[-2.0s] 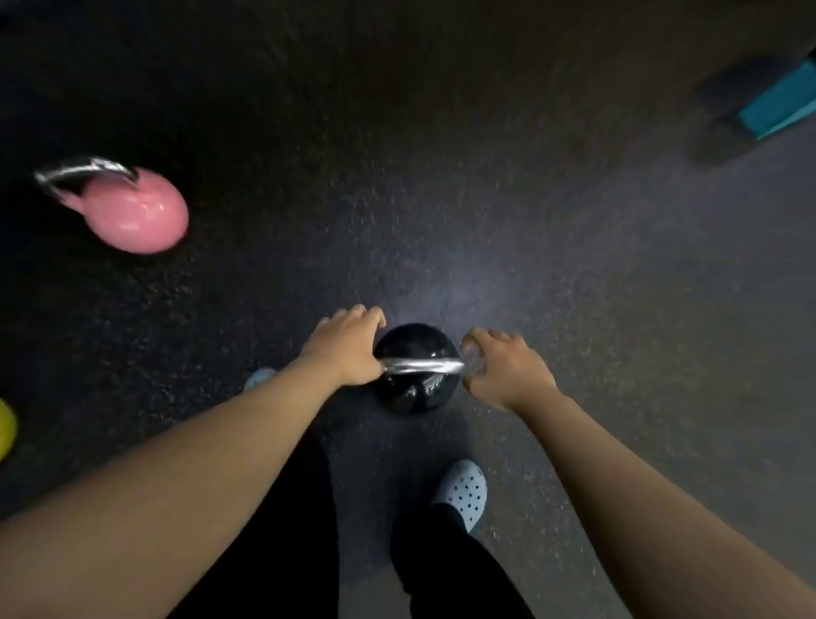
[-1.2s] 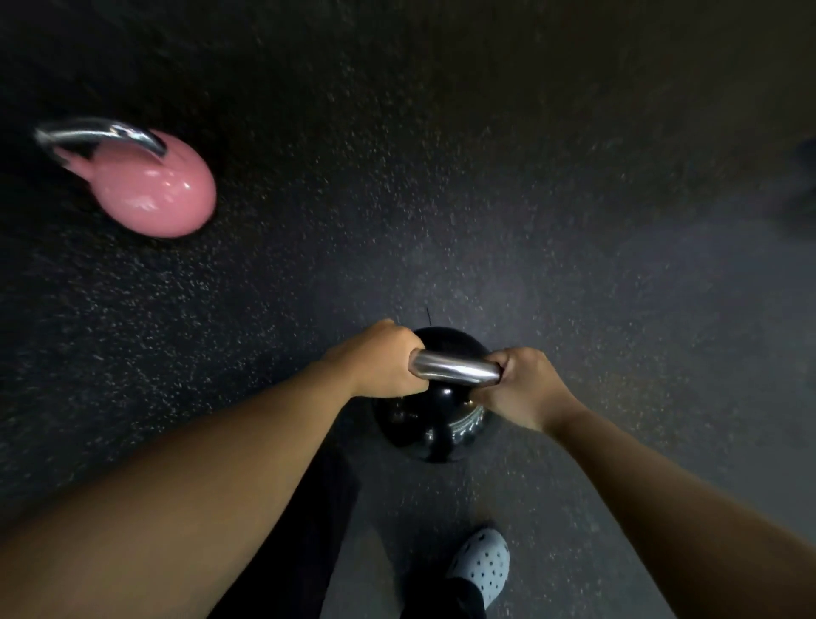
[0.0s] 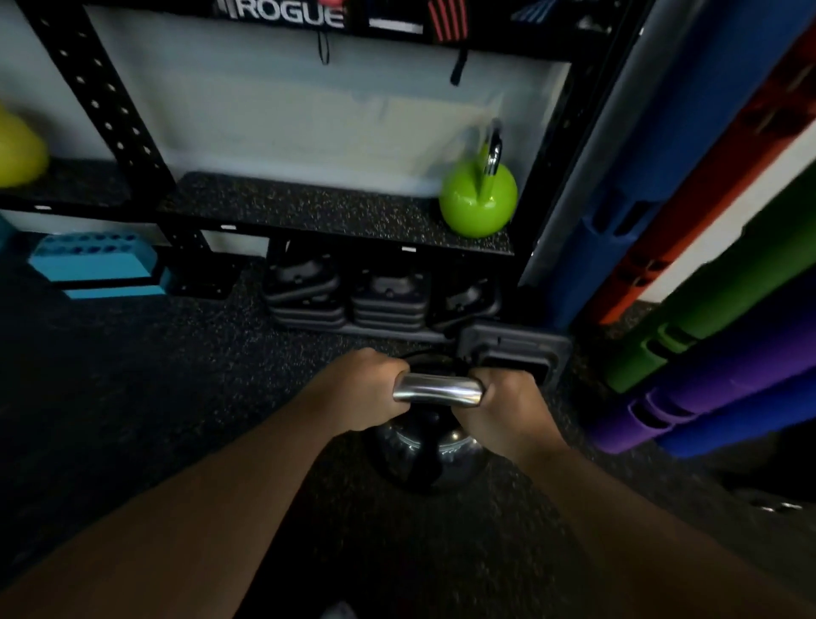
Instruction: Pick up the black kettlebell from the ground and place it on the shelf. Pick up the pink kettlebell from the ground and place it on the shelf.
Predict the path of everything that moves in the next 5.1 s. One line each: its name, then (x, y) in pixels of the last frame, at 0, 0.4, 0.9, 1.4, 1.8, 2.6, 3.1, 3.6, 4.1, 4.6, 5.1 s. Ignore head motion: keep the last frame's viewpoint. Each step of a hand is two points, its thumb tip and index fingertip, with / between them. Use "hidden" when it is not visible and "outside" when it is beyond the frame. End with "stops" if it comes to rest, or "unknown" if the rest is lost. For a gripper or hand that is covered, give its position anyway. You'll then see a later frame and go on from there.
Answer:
black kettlebell: (428, 428) (388, 282) (383, 199) (390, 190) (389, 194) hidden hidden hidden hidden (414, 187) (414, 187)
pink kettlebell: outside outside outside outside outside outside outside outside (225, 475) (214, 249) (245, 199)
left hand: (403, 398)/(390, 399) (372, 242)/(368, 238) (367, 159)/(366, 150) (377, 141)/(372, 134) (378, 142)/(375, 133) (120, 390)/(126, 373) outside outside (157, 453)/(163, 449) (154, 200)/(158, 196) (187, 136)/(188, 129)
right hand: (461, 403)/(467, 410) (412, 247)/(414, 244) (398, 159)/(402, 156) (402, 145)/(403, 139) (402, 149)/(406, 136) (178, 318)/(160, 307) outside outside (178, 435)/(189, 421) (181, 191)/(184, 191) (210, 134)/(212, 128)

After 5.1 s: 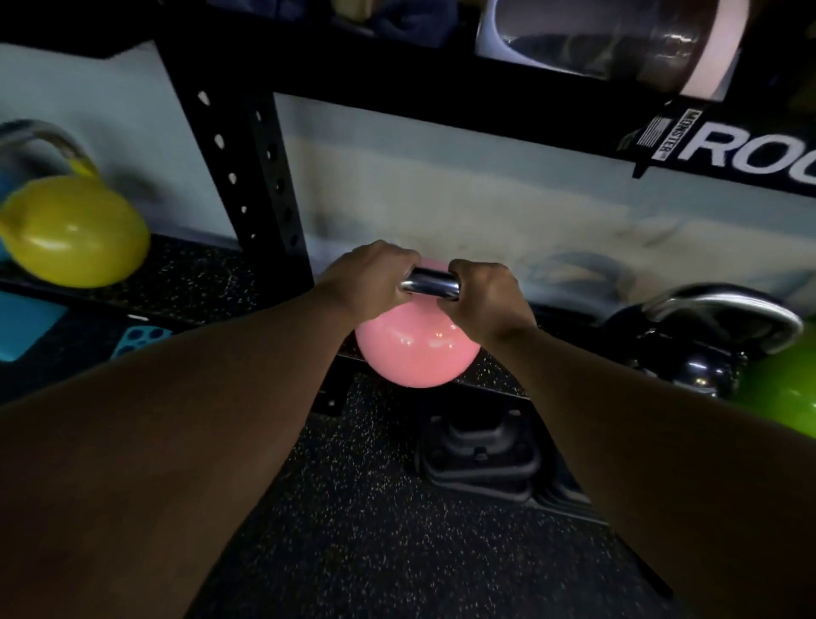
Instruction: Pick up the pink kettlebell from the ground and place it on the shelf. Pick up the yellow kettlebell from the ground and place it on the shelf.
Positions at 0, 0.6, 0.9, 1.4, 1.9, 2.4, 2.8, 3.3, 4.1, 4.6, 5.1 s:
pink kettlebell: (418, 332) (421, 317) (420, 315) stops
yellow kettlebell: outside outside outside outside outside outside outside outside outside (31, 396) (107, 271)
left hand: (406, 294)/(406, 281) (407, 247)/(407, 238) (405, 241)/(403, 233) (312, 278)/(308, 223) outside unknown
right hand: (447, 295)/(448, 283) (444, 250)/(448, 246) (443, 244)/(446, 241) (361, 256)/(339, 203) outside unknown

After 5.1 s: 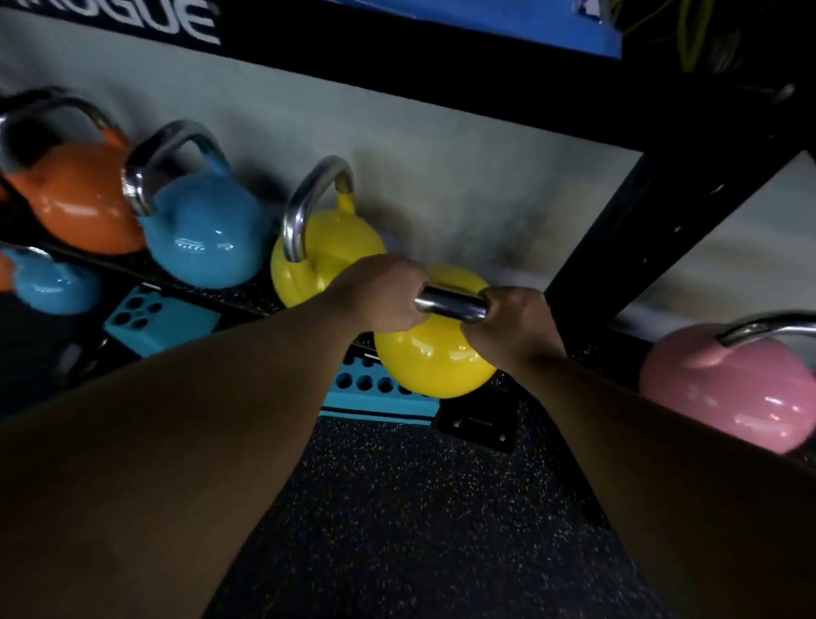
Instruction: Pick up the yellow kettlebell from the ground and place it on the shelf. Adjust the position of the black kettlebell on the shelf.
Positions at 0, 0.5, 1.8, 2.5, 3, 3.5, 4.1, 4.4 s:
yellow kettlebell: (437, 337) (442, 330) (400, 316) stops
left hand: (422, 313)/(421, 305) (436, 261)/(435, 256) (584, 370)/(619, 326) outside outside outside outside outside
right hand: (473, 318)/(475, 313) (490, 273)/(483, 269) (678, 375)/(674, 337) outside outside outside outside outside

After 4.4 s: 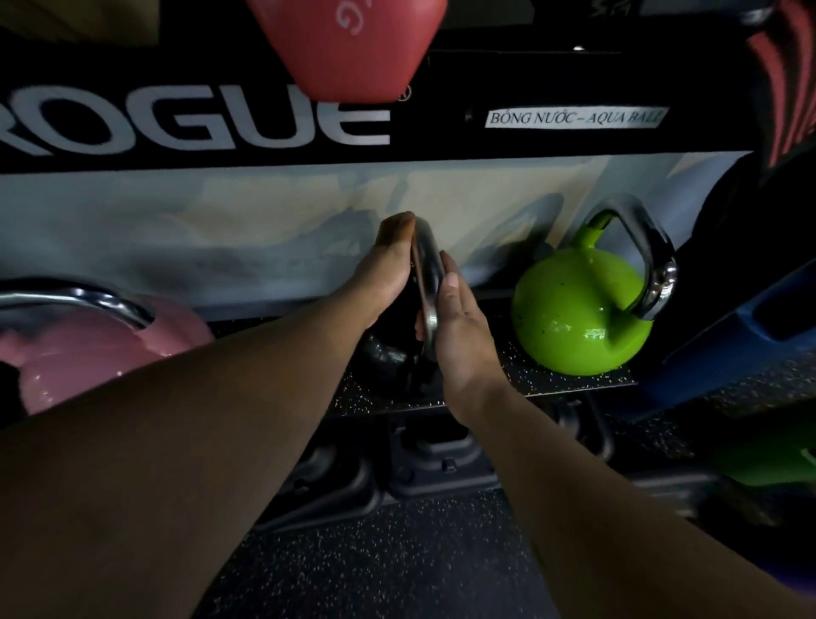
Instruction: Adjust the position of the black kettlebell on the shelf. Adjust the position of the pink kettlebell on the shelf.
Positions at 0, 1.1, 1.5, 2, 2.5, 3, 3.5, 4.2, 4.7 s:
pink kettlebell: (108, 351) (108, 351) (108, 351) (108, 351) (115, 373) (104, 368) (107, 369) (102, 372) (113, 370)
left hand: (407, 214)/(408, 219) (406, 214)/(411, 224) (345, 248)/(338, 239) outside outside/(8, 286) (8, 229)/(78, 249) (6, 229)/(74, 236) (7, 234)/(83, 248) (29, 234)/(96, 251)
right hand: (447, 277)/(437, 253) (444, 278)/(438, 255) (419, 277)/(426, 230) (37, 278)/(81, 230) outside/(62, 283) (3, 284)/(3, 266) (3, 287)/(36, 263) outside/(25, 263) outside/(29, 260)

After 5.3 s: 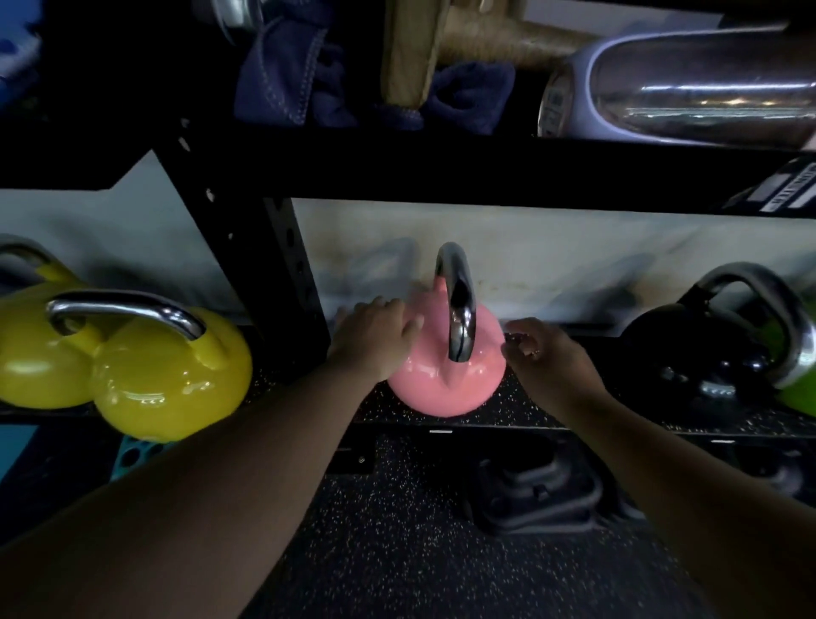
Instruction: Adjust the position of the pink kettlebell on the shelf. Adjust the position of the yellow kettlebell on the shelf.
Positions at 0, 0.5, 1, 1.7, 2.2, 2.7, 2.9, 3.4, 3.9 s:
yellow kettlebell: (171, 373) (171, 373) (171, 373) (195, 369) (196, 372) (194, 364) stops
left hand: (413, 319)/(393, 324) (293, 358)/(293, 336) (54, 294)/(45, 283) (81, 276)/(103, 283) (119, 256)/(156, 256) (122, 248)/(170, 260) stops
right hand: (504, 348)/(503, 331) (422, 371)/(426, 340) (114, 312)/(143, 286) (92, 291)/(123, 304) (120, 298)/(136, 279) (104, 299)/(130, 276) (98, 293)/(122, 269) stops

